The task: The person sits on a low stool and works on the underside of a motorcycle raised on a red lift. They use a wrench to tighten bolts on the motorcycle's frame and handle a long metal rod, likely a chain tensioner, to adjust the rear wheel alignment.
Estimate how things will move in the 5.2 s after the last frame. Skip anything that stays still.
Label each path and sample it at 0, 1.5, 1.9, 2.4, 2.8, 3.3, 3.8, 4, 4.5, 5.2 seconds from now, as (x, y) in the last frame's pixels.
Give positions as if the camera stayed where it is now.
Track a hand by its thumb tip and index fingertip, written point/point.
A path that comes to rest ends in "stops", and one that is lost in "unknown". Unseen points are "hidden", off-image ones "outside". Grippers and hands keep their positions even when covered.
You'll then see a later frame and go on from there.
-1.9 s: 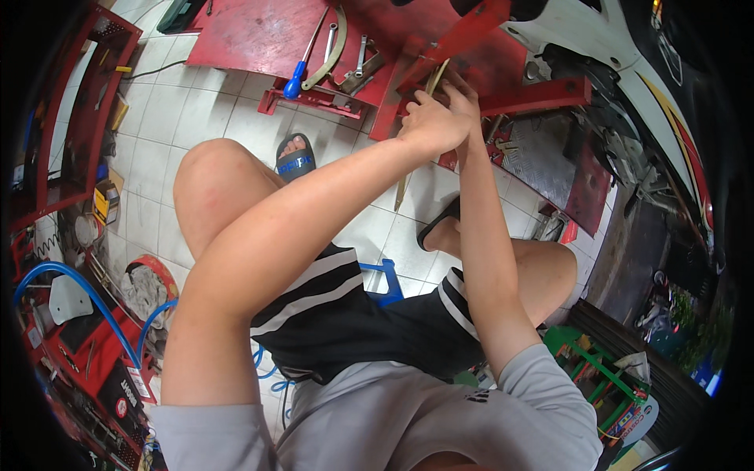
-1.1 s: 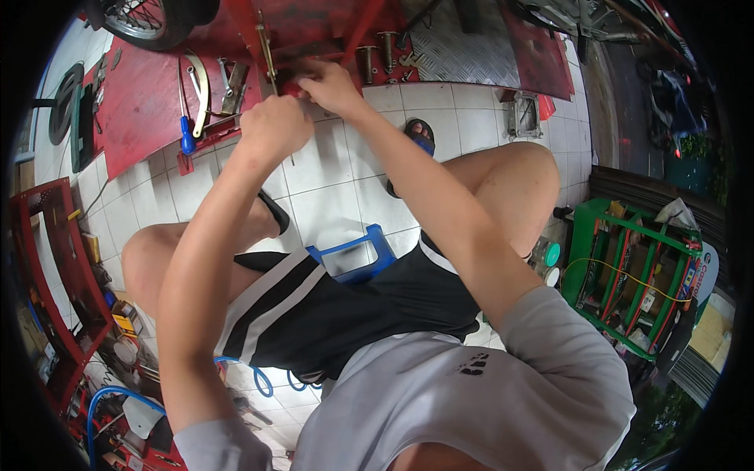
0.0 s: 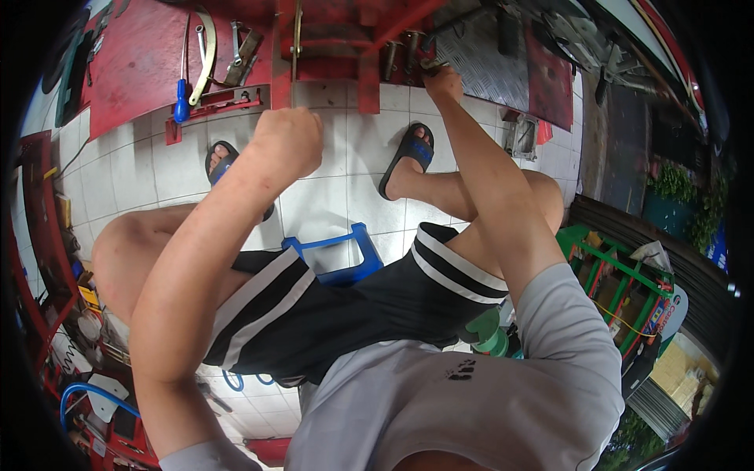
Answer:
curved brass-coloured metal bar with bolt: (295, 65) (294, 73) (297, 73) (297, 68) (296, 71) (294, 77) (294, 77) (293, 78) stops
left hand: (317, 146)/(306, 130) (233, 30)/(228, 30) (265, 14)/(263, 12) (282, 18)/(281, 14) (284, 12)/(285, 12) (284, 11)/(283, 24) (284, 11)/(282, 18) (285, 8)/(280, 22) outside (285, 14)/(280, 18)
right hand: (426, 77)/(437, 72) (324, 7)/(313, 13) outside outside outside outside outside stops

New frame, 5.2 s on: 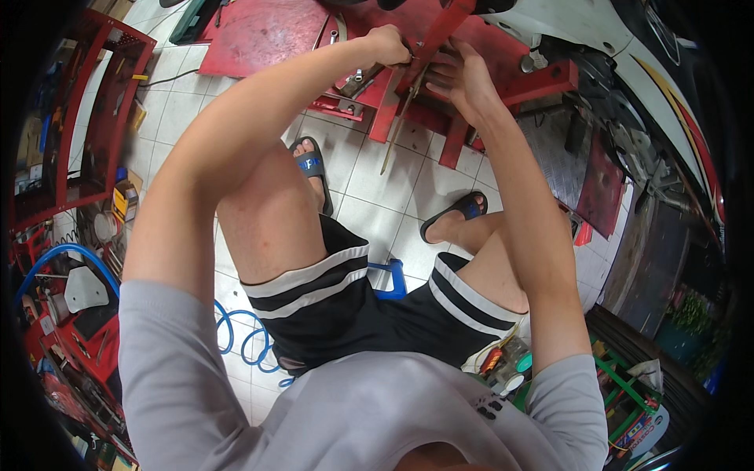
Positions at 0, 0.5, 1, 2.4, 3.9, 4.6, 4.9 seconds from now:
curved brass-coloured metal bar with bolt: (401, 112) (404, 112) (402, 113) (403, 113) (414, 114) (369, 104) (384, 112)
left hand: (412, 56)/(406, 58) (416, 44)/(404, 49) (413, 34)/(407, 40) (411, 61)/(400, 60) (395, 93)/(395, 102) (399, 86)/(399, 93) (393, 51)/(390, 52)
right hand: (457, 42)/(436, 42) (457, 42)/(436, 43) (456, 42)/(436, 43) (456, 41)/(437, 43) (464, 26)/(424, 38) (421, 48)/(409, 59) (400, 82)/(413, 63)

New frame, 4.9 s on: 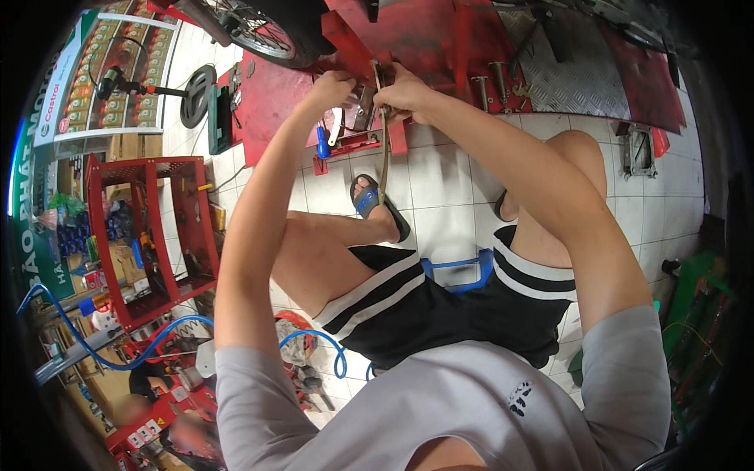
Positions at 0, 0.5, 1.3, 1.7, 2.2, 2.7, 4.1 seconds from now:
curved brass-coloured metal bar with bolt: (385, 132) (377, 134) (382, 138) (391, 130) (390, 129) (393, 131) (369, 136)
left hand: (358, 82)/(361, 82) (362, 82)/(361, 78) (366, 79)/(365, 77) (372, 77)/(366, 77) (372, 79)/(367, 69) (369, 72)/(366, 66) (351, 81)/(354, 70)
right hand: (375, 104)/(381, 79) (370, 106)/(372, 91) (375, 104)/(373, 74) (378, 105)/(375, 67) (379, 101)/(378, 58) (380, 101)/(380, 58) (366, 103)/(368, 65)

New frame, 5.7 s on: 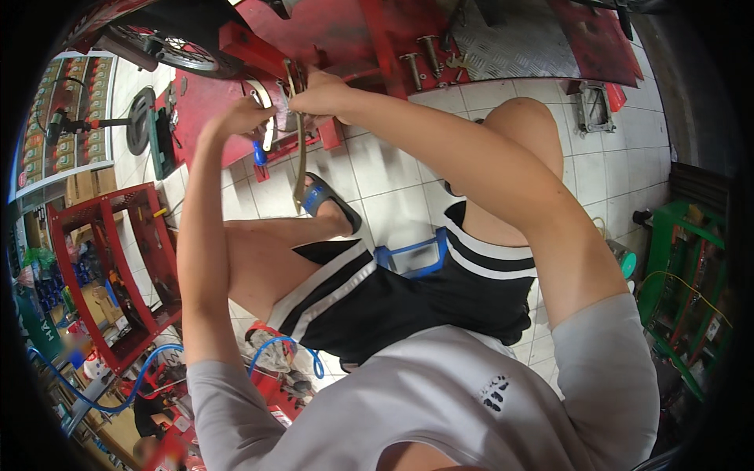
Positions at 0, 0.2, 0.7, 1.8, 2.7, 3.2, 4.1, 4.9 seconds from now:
curved brass-coloured metal bar: (269, 118) (269, 118) (267, 99) (414, 412) (408, 174) (389, 176) (405, 204) (433, 128)
left hand: (276, 108)/(267, 122) (257, 109)/(254, 126) (276, 138)/(271, 139) (365, 390)/(351, 387) (461, 173)/(450, 174) (437, 160)/(424, 157) (441, 196)/(447, 178) (429, 167)/(439, 133)
right hand: (295, 111)/(299, 93) (335, 111)/(359, 100) (406, 52)/(414, 46) (330, 327)/(330, 305) (448, 92)/(449, 86) (465, 78)/(468, 66) (439, 74)/(440, 68) (453, 55)/(452, 52)

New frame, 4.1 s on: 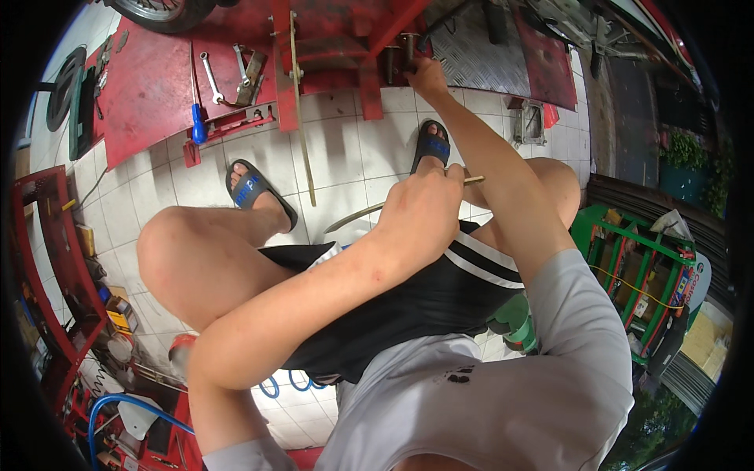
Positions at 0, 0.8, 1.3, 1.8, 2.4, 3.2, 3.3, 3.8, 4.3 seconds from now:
curved brass-coloured metal bar: (401, 200) (451, 126) (419, 104) (396, 98) (405, 87) (407, 123) (407, 122) (405, 118) (445, 102)
small silver bolt: hidden (430, 62) (473, 80) (461, 91) (459, 96) (476, 80) (474, 79) (477, 85) (479, 83)
left hand: (445, 195)/(450, 177) (441, 165)/(455, 133) (470, 100)/(461, 80) (446, 95)/(437, 81) (445, 103)/(445, 91) (445, 90)/(447, 67) (444, 90)/(446, 68) (440, 92)/(448, 69) (460, 104)/(458, 85)
right hand: (408, 72)/(409, 67) (443, 59)/(442, 55) (483, 91)/(476, 84) (481, 109)/(467, 97) (467, 107)/(461, 84) (490, 93)/(487, 79) (489, 94)/(486, 81) (488, 97)/(486, 86) (485, 88)/(486, 76)

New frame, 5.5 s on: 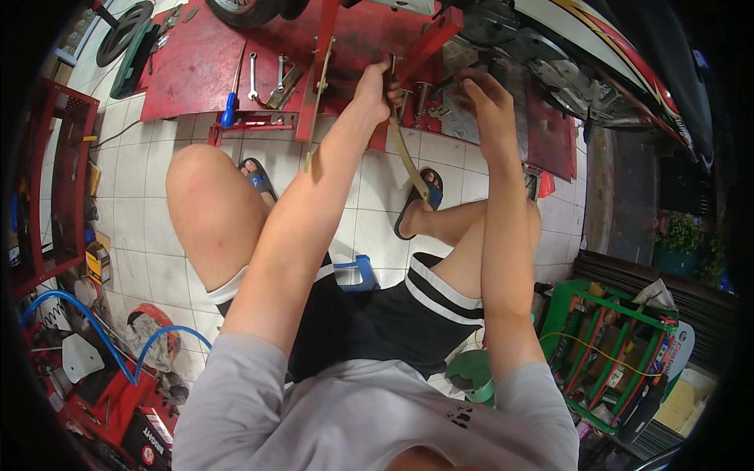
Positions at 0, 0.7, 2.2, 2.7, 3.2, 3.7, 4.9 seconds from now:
curved brass-coloured metal bar: (398, 135) (391, 132) (377, 105) (378, 104) (380, 99) (380, 100) hidden
left hand: (388, 57)/(392, 73) (388, 54)/(394, 70) (402, 60)/(392, 76) (399, 52)/(395, 54) (398, 53)/(394, 51) (399, 53)/(395, 53) (409, 50)/(406, 66)
right hand: (466, 82)/(459, 73) (444, 62)/(442, 49) (444, 71)/(443, 41) (435, 125)/(430, 125) (427, 127)/(427, 119) (422, 121)/(426, 115) (410, 60)/(406, 60)

